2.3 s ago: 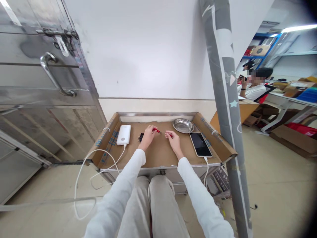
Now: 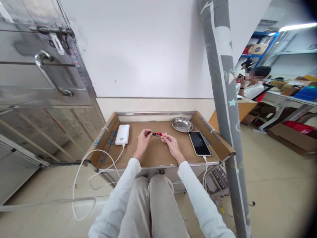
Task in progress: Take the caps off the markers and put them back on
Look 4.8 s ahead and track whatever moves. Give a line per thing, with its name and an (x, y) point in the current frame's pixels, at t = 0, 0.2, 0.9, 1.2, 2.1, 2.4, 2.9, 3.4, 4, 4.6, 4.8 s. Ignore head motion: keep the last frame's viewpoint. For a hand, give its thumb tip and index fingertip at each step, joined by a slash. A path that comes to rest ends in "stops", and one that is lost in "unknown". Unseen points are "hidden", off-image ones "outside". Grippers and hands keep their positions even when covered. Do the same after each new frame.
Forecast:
black marker: (155, 134) (157, 137) (159, 138) stops
black marker: (143, 137) (143, 137) (143, 137) (143, 137) (148, 140) (159, 137) (157, 137) (159, 140) (160, 139) stops
left hand: (152, 133)/(151, 131) (155, 137)/(156, 135) (163, 147)/(164, 147) (157, 141)/(159, 141) (146, 142)/(147, 140) (160, 139)/(160, 134) (152, 137)/(152, 135) (155, 142)/(158, 139) (158, 141)/(159, 141) (144, 138)/(144, 135) (143, 137)/(143, 136)
right hand: (164, 137)/(162, 135) (164, 136)/(163, 134) (167, 142)/(164, 141) (166, 141)/(161, 140) (162, 137)/(159, 137) (163, 136)/(160, 139) (165, 137)/(163, 136) (160, 144)/(158, 139) (164, 140)/(162, 140) (166, 139)/(164, 137) (165, 137)/(164, 136)

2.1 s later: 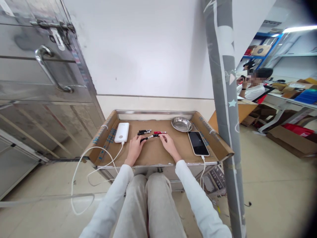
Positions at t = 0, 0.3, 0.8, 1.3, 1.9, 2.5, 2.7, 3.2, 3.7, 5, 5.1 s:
black marker: (147, 138) (158, 136) stops
black marker: (144, 134) (144, 134) (144, 134) (144, 134) (144, 134) (145, 134) (143, 134) (158, 138) stops
left hand: (145, 140)/(146, 139) (159, 137)/(160, 133) (151, 135)/(151, 134) (154, 140)/(157, 138) (158, 139)/(158, 140) (143, 136)/(143, 134) (142, 136)/(142, 134) (160, 140)/(159, 135) (152, 136)/(153, 134) (153, 139)/(154, 135) (150, 137)/(151, 133)
right hand: (161, 136)/(159, 136) (163, 135)/(160, 137) (164, 136)/(162, 135) (160, 143)/(157, 138) (163, 139)/(161, 139) (165, 138)/(164, 136) (165, 136)/(164, 135) (164, 137)/(161, 136) (165, 137)/(164, 135) (161, 140)/(161, 140) (162, 139)/(161, 140)

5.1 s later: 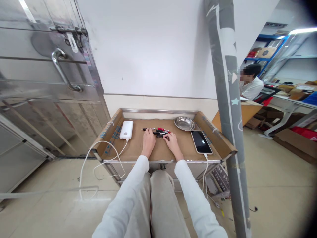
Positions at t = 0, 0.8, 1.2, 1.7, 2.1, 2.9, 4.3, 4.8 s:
black marker: (149, 130) (160, 134) stops
left hand: (153, 135)/(154, 131) (157, 134)/(158, 131) (161, 136)/(161, 129) (159, 136)/(160, 134) (159, 138)/(160, 139) (158, 137)/(160, 136) (161, 139)/(160, 140) (158, 131)/(158, 131)

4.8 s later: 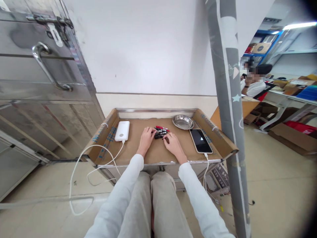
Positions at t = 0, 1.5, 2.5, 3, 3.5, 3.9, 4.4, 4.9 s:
black marker: (158, 135) hidden hidden hidden (142, 132) stops
left hand: (156, 132)/(156, 131) (159, 135)/(159, 134) (161, 137)/(161, 136) (159, 134)/(158, 133) (145, 132)/(146, 131) (156, 135)/(158, 135) (158, 136)/(159, 136) (159, 136)/(160, 137)
right hand: (165, 139)/(164, 138) (163, 134)/(161, 134) (167, 132)/(166, 133) (163, 137)/(157, 129) (166, 136)/(162, 134) (165, 136)/(163, 135) (165, 135)/(161, 136) (165, 136)/(161, 136)

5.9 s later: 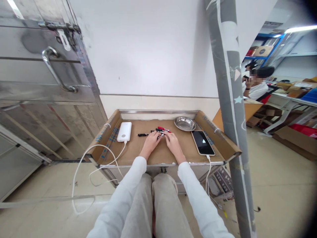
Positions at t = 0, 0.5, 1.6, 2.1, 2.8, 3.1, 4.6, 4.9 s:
black marker: (157, 132) (157, 132) hidden (157, 133) (148, 139) (147, 139) (146, 136) (146, 136)
black marker: (160, 136) (145, 135) stops
left hand: (162, 137)/(161, 136) (149, 135)/(149, 134) (159, 135)/(158, 134) (162, 136)/(162, 136) (165, 138)/(165, 136) (163, 135)/(163, 132) (156, 134)/(157, 133) (157, 131)/(158, 132)
right hand: (166, 137)/(162, 132) (169, 137)/(165, 131) (167, 136)/(167, 136) (167, 136)/(166, 136) (170, 135)/(168, 134) stops

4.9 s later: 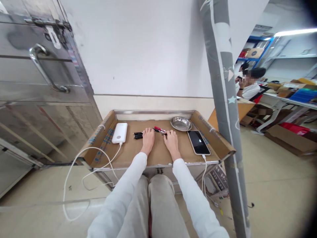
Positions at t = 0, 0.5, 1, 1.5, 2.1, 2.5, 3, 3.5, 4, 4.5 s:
black marker: (158, 131) (159, 132) (159, 132) (161, 136) (151, 135) (143, 138) (143, 136) (140, 138) stops
left hand: (154, 132)/(154, 132) (159, 135)/(159, 135) (158, 133)/(160, 130) (162, 138)/(162, 136) (152, 136)/(152, 133) (141, 141)/(143, 138) (143, 140)/(145, 137) (151, 139)/(153, 136) (156, 135)/(158, 135) (159, 136)/(160, 136)
right hand: (166, 135)/(165, 134) (166, 134)/(163, 135) (164, 134)/(160, 134) (168, 133)/(165, 131) (162, 139)/(159, 127) (167, 136)/(163, 130) (161, 134)/(157, 129) (166, 133)/(163, 131) (163, 135)/(160, 136) (165, 135)/(161, 135)

